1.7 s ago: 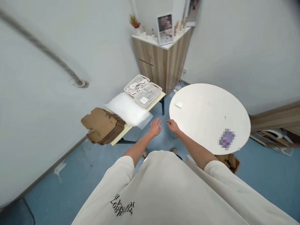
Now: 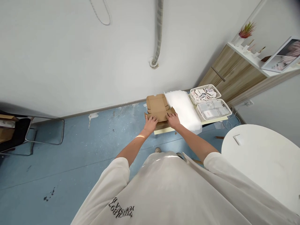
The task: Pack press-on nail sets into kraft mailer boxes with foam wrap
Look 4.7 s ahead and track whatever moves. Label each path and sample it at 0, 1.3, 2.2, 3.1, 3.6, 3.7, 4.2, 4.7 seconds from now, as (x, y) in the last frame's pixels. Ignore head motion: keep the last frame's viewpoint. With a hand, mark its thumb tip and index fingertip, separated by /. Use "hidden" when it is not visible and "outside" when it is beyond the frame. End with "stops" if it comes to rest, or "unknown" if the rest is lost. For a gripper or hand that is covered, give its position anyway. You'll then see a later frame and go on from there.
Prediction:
kraft mailer box: (158, 108) (268, 143) (289, 179) (269, 170) (276, 171) stops
left hand: (155, 124)/(160, 120) (243, 153)/(257, 148) (263, 175)/(267, 175) (242, 165)/(248, 165) (254, 171)/(254, 170) (254, 171)/(255, 170) (253, 171)/(261, 172) (255, 171)/(258, 172)
right hand: (168, 120)/(165, 116) (266, 161)/(273, 150) (271, 190)/(276, 186) (251, 181)/(257, 178) (263, 182)/(261, 179) (273, 184)/(269, 180) (283, 186)/(276, 180) (262, 177)/(269, 175)

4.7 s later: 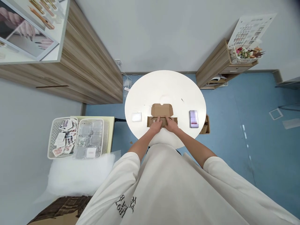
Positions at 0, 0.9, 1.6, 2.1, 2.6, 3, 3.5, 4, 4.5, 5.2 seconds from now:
left hand: (161, 127)/(162, 123) (152, 125)/(151, 118) (158, 130)/(158, 120) (156, 128)/(157, 125) (154, 128)/(155, 126) (155, 127)/(158, 118) stops
right hand: (165, 125)/(166, 116) (164, 127)/(166, 116) (165, 127)/(166, 116) (165, 127)/(166, 116) (164, 128)/(167, 116) (165, 127)/(166, 116) (177, 130)/(179, 122) (173, 126)/(172, 120) (170, 124)/(171, 121) (170, 124)/(169, 120)

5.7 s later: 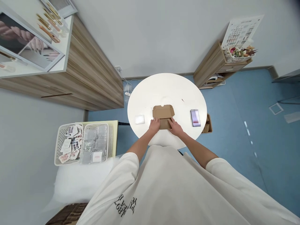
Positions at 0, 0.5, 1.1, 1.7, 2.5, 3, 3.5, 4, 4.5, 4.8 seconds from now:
white foam-wrapped nail set: (140, 119) (140, 119) (140, 119) (153, 120) (165, 124) (165, 124) (165, 124) (165, 124) hidden hidden
left hand: (158, 129)/(160, 120) (150, 122)/(149, 117) (141, 121)/(135, 120) (150, 121)/(150, 121) (164, 130)/(167, 128) (157, 122)/(157, 118) (160, 118)/(158, 114) (154, 108)/(157, 113) (159, 116)/(159, 117) (159, 127)/(159, 124)
right hand: (170, 129)/(169, 120) (170, 128)/(168, 118) (170, 128)/(168, 117) (170, 128)/(168, 116) (170, 128)/(168, 117) (176, 121)/(177, 115) (171, 116)/(172, 114) (180, 109)/(174, 113) (174, 114)/(171, 117) (172, 128)/(171, 124)

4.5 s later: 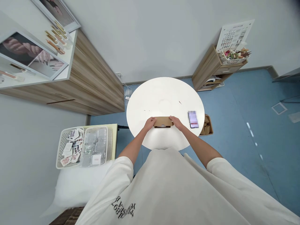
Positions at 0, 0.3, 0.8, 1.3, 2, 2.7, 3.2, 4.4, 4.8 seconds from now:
kraft mailer box: (163, 122) (162, 124) (162, 123) (162, 121) (162, 119) (162, 119) (162, 120) (160, 126) (166, 128)
left hand: (156, 118)/(156, 120) (156, 129)/(157, 126) (158, 132)/(156, 124) (154, 123)/(155, 119) (154, 120)/(155, 116) (157, 129)/(155, 117) (157, 121)/(154, 116) (154, 134)/(155, 127) (160, 133)/(160, 128)
right hand: (170, 116)/(168, 119) (169, 130)/(169, 126) (170, 131)/(169, 123) (171, 123)/(170, 117) (170, 119)/(169, 114) (166, 126)/(169, 116) (168, 121)/(170, 115) (167, 132)/(167, 129) (172, 134)/(172, 130)

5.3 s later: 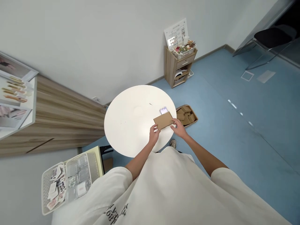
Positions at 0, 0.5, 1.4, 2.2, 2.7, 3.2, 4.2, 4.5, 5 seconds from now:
kraft mailer box: (164, 121) (188, 112) (186, 112) hidden hidden hidden hidden hidden hidden
clear press-on nail case: hidden hidden hidden hidden hidden hidden (66, 180) (65, 177) (61, 174)
left hand: (159, 130)/(157, 125) (183, 119)/(181, 114) (183, 120)/(182, 116) (157, 131)/(156, 126) (126, 155)/(125, 149) (110, 169)/(108, 165) (64, 184)/(61, 179) (66, 180)/(64, 177) (63, 180)/(59, 176)
right hand: (171, 126)/(171, 120) (195, 117)/(195, 112) (191, 118)/(189, 116) (166, 126)/(165, 122) (136, 148)/(135, 144) (115, 157)/(114, 156) (73, 177)/(74, 174) (67, 179)/(68, 175) (66, 177)/(66, 172)

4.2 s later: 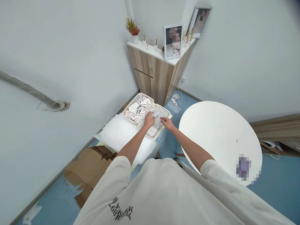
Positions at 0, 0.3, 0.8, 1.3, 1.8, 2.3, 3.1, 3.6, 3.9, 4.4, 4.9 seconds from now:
clear press-on nail case: (156, 117) (154, 114) (157, 111) (187, 120) (214, 151) (216, 155) stops
left hand: (153, 117)/(155, 113) (153, 115)/(154, 112) (155, 114)/(155, 110) (183, 124)/(184, 119) (212, 156)/(211, 151) (213, 159)/(212, 154) (216, 161)/(214, 156) (215, 161)/(214, 154) (213, 159)/(213, 152) (214, 153)/(213, 151) (215, 152)/(213, 151)
right hand: (161, 121)/(159, 119) (156, 117)/(155, 113) (159, 116)/(158, 112) (189, 126)/(189, 121) (217, 157)/(215, 153) (220, 161)/(217, 157) (218, 162)/(216, 156) (218, 164)/(216, 158) (220, 163)/(217, 158) (223, 158)/(218, 155) (222, 157)/(217, 156)

